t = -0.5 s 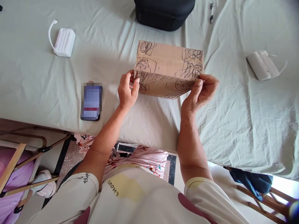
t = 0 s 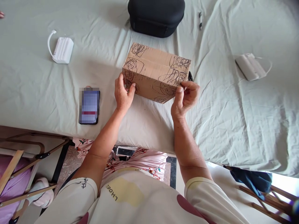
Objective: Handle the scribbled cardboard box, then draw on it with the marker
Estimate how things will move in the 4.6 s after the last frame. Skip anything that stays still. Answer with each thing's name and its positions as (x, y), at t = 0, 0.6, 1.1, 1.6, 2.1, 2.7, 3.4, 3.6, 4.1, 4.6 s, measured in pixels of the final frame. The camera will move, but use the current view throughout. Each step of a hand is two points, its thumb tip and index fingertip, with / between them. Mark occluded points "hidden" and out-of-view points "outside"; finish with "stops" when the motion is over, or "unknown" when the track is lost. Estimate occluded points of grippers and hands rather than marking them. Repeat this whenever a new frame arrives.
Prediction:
scribbled cardboard box: (156, 73) (156, 71) (154, 70) (161, 74) (163, 72) stops
black marker: (191, 77) (191, 77) (191, 77) (203, 91) (195, 91) (202, 89) (153, 101) (147, 98) (158, 94) (205, 77)
left hand: (134, 84)/(123, 72) (132, 81)/(126, 80) (128, 80)/(125, 83) (136, 87)/(127, 69) (137, 83)/(139, 72) (138, 81)/(140, 70) (142, 86)/(139, 69) (143, 86)/(139, 69) (143, 87)/(139, 67) (142, 89)/(138, 68)
right hand: (182, 88)/(177, 81) (175, 85)/(177, 77) (168, 87)/(167, 87) (187, 90)/(187, 85) (184, 91)/(184, 88) (195, 83)/(195, 82) (154, 107)/(152, 98) (146, 104)/(142, 97) (157, 100)/(155, 94) (199, 92)/(200, 81)

